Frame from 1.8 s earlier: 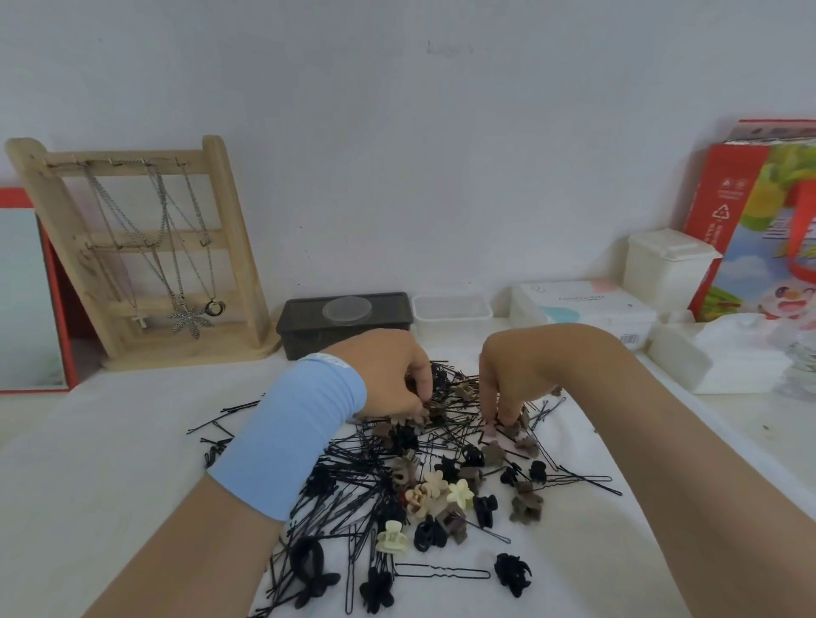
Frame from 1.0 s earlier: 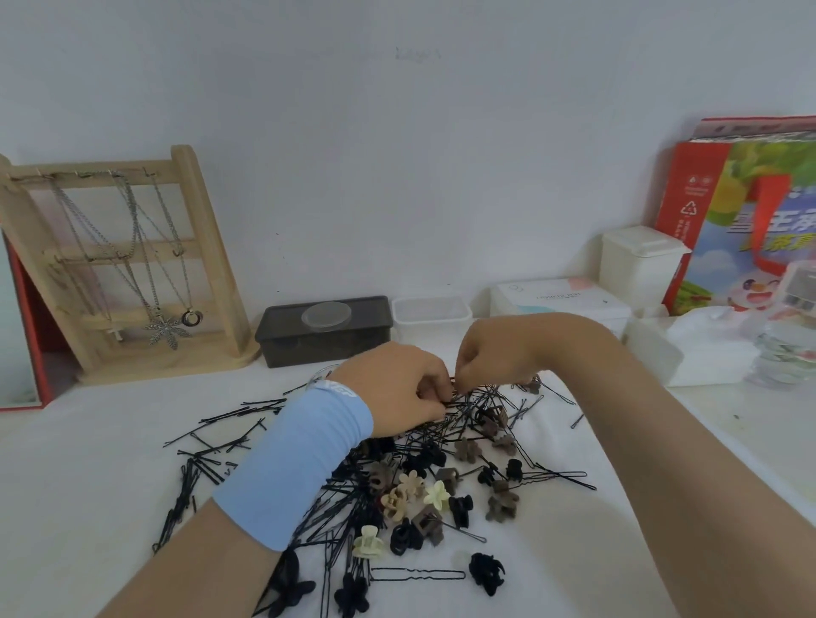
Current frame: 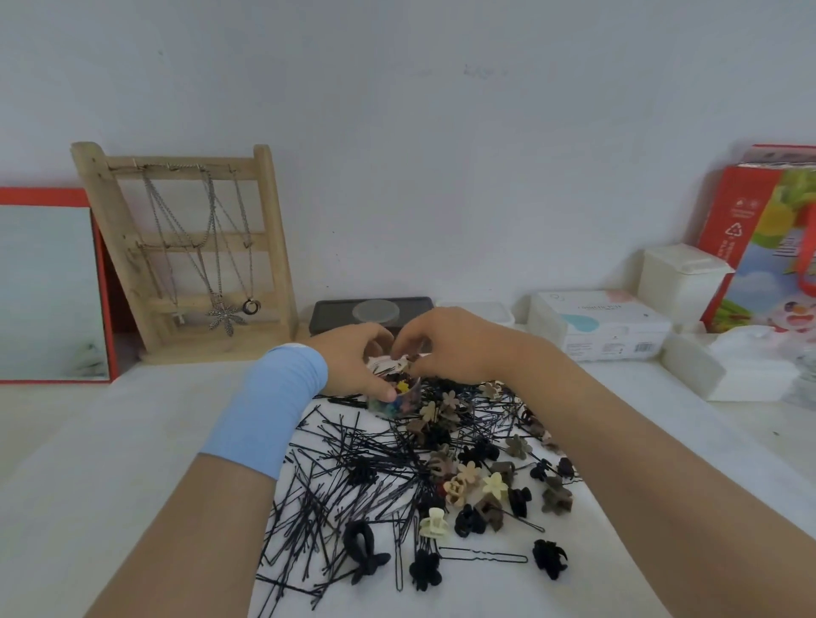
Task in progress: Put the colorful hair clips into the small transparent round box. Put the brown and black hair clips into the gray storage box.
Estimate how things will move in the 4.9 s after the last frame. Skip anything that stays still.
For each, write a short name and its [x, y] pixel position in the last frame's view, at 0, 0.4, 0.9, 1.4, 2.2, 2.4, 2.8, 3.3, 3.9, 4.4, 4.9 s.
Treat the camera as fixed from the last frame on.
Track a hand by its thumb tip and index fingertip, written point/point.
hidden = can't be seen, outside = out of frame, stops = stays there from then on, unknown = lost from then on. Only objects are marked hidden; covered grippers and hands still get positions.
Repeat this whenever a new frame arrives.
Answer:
small transparent round box: [393, 394] [393, 394] [393, 394] [393, 394] [393, 394] [393, 394] [393, 394] [377, 380] [246, 378] [243, 375] [239, 371]
small pink hair clip: hidden hidden hidden hidden [516, 409] [489, 388] hidden hidden hidden hidden hidden
left hand: [396, 396]/[393, 342] [465, 470]/[460, 447] [452, 463]/[449, 452] [475, 446]/[463, 442] [500, 400]/[502, 378] [468, 377]/[463, 363] [405, 360]/[410, 349] [380, 387]/[378, 333] [264, 381]/[258, 326] [347, 331]/[348, 294] [380, 326]/[381, 291]
right hand: [408, 372]/[390, 361] [467, 486]/[457, 464] [468, 453]/[469, 447] [526, 417]/[513, 414] [508, 403]/[518, 410] [483, 385]/[487, 391] [402, 358]/[407, 364] [397, 343]/[381, 341] [303, 335]/[286, 332] [366, 325]/[375, 307] [449, 318]/[458, 302]

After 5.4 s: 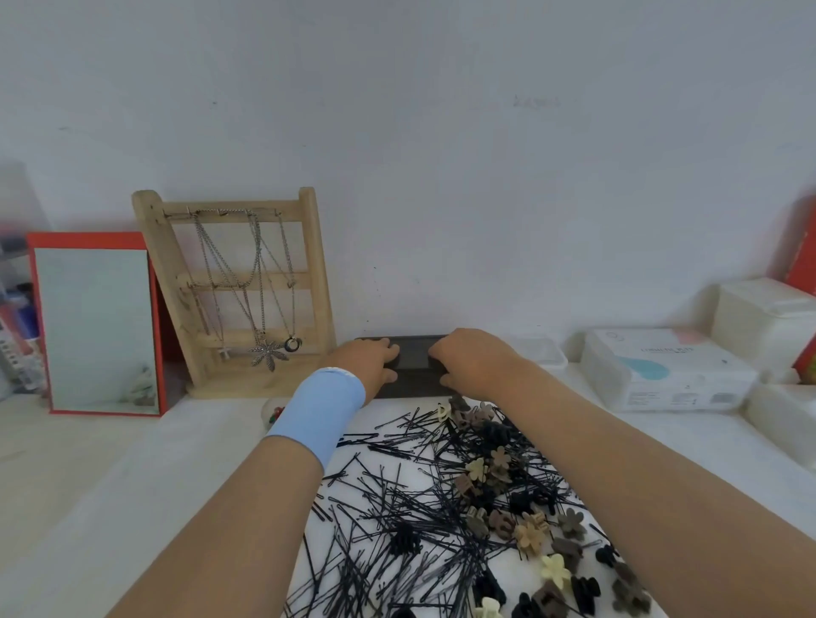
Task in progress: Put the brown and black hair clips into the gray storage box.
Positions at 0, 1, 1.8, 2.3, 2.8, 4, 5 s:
gray storage box with hinged lid: [414, 364] [420, 360] [400, 373] [399, 376] [417, 377] [416, 384] [416, 384]
small cream hair clip: [442, 412] [442, 412] [442, 412] [442, 412] [442, 412] [442, 412] [410, 364]
left hand: [393, 371]/[395, 343] [410, 356]/[402, 361] [405, 386]/[401, 395] [452, 412]/[465, 416] [407, 363]/[416, 348] [444, 398]/[448, 399] [411, 363]/[419, 346]
right hand: [443, 373]/[438, 359] [445, 339]/[430, 329] [446, 376]/[416, 342] [473, 414]/[468, 416] [458, 353]/[441, 345] [476, 401]/[462, 403] [473, 356]/[450, 339]

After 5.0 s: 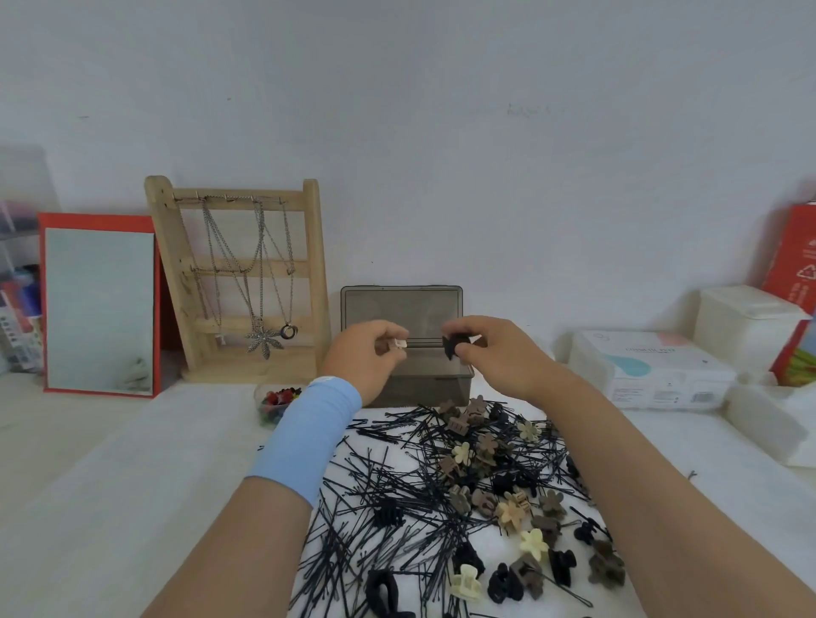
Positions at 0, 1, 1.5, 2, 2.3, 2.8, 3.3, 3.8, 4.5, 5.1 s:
black claw hair clip: [455, 344] [434, 370] [423, 382] [423, 382] [423, 382] [423, 382] hidden hidden hidden hidden
brown flower hair clip: [447, 410] [449, 416] [450, 419] [469, 347] hidden hidden hidden hidden hidden hidden
left hand: [402, 350]/[411, 334] [447, 431]/[448, 419] [412, 365]/[420, 348] [468, 431]/[472, 414] [451, 401]/[450, 392] [394, 355]/[407, 337] [452, 388]/[453, 382] [445, 424]/[443, 425] [433, 416]/[435, 421] [456, 447]/[457, 445]
right hand: [462, 344]/[441, 328] [469, 415]/[477, 408] [463, 422]/[452, 414] [457, 360]/[451, 340] [464, 353]/[455, 346] [442, 421]/[425, 412] [458, 375]/[442, 372] [481, 449]/[457, 437] [469, 392]/[443, 399] [489, 467]/[469, 450]

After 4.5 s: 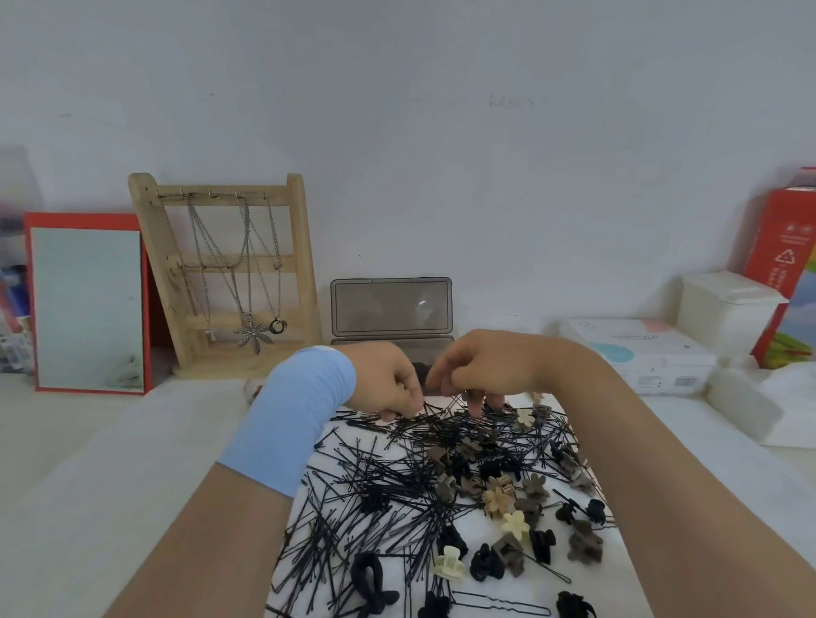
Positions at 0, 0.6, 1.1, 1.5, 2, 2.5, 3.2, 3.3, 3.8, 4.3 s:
left hand: [419, 405]/[421, 410] [441, 434]/[443, 432] [394, 349]/[402, 342] [421, 372]/[432, 366] [441, 394]/[445, 392] [387, 350]/[402, 330] [526, 429]/[534, 420] [518, 422]/[525, 413] [482, 372]/[486, 373] [417, 343]/[427, 335]
right hand: [454, 381]/[429, 388] [474, 453]/[455, 438] [460, 369]/[447, 377] [461, 331]/[447, 295] [497, 407]/[471, 395] [452, 341]/[441, 314] [553, 398]/[527, 383] [539, 411]/[526, 400] [545, 390]/[531, 394] [497, 373]/[492, 369]

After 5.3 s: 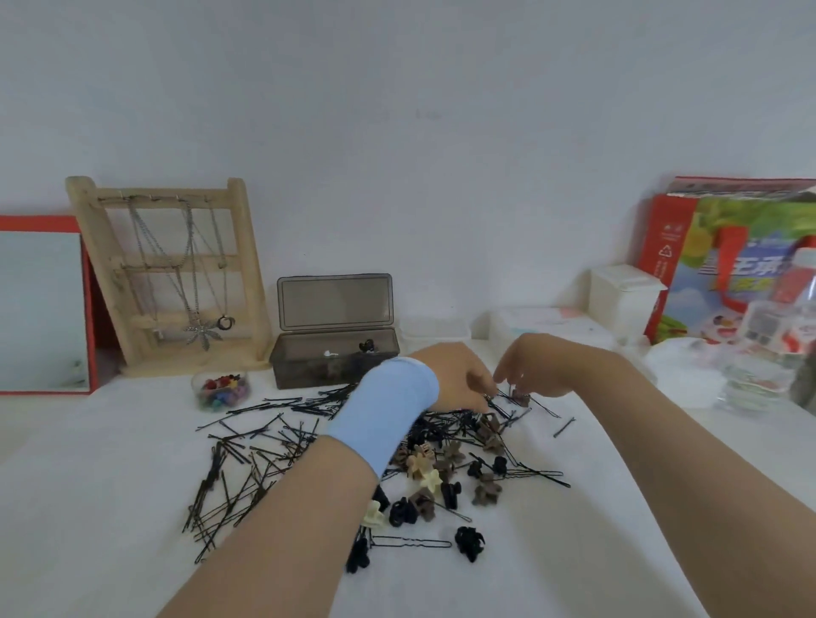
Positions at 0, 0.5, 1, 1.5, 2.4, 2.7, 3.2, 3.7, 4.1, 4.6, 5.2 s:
left hand: [487, 403]/[495, 392] [480, 427]/[488, 412] [471, 432]/[467, 416] [447, 405]/[455, 416] [418, 423]/[434, 420] [363, 341]/[372, 338] [329, 327]/[336, 315] [465, 448]/[469, 445] [448, 460]/[449, 448] [374, 368]/[380, 363] [334, 335]/[345, 314]
right hand: [525, 385]/[495, 380] [511, 397]/[487, 396] [497, 439]/[496, 450] [499, 459]/[502, 450] [465, 396]/[467, 416] [414, 337]/[405, 342] [358, 320]/[358, 309] [486, 441]/[473, 433] [494, 449]/[474, 449] [417, 365]/[402, 368] [373, 330]/[359, 325]

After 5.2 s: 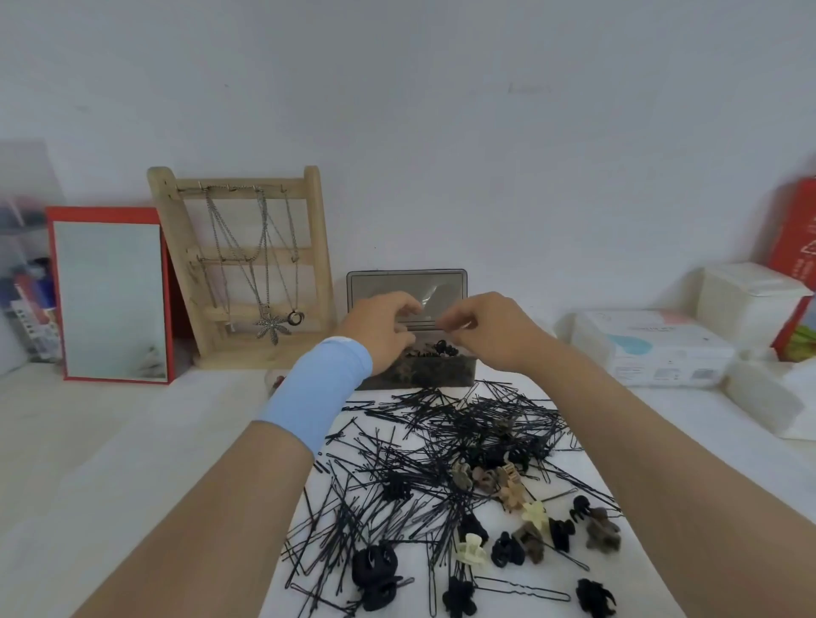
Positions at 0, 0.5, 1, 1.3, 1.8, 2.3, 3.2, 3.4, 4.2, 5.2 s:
left hand: [412, 336]/[423, 314] [475, 484]/[468, 460] [462, 432]/[459, 423] [470, 454]/[494, 448] [473, 469]/[496, 452] [428, 358]/[432, 360] [523, 498]/[533, 472] [502, 489]/[510, 460] [468, 451]/[475, 447] [434, 349]/[435, 350]
right hand: [454, 333]/[438, 326] [498, 460]/[477, 449] [519, 412]/[491, 422] [521, 462]/[504, 449] [511, 420]/[487, 415] [470, 361]/[453, 355] [548, 452]/[520, 441] [535, 430]/[523, 431] [520, 449]/[491, 438] [471, 356]/[459, 351]

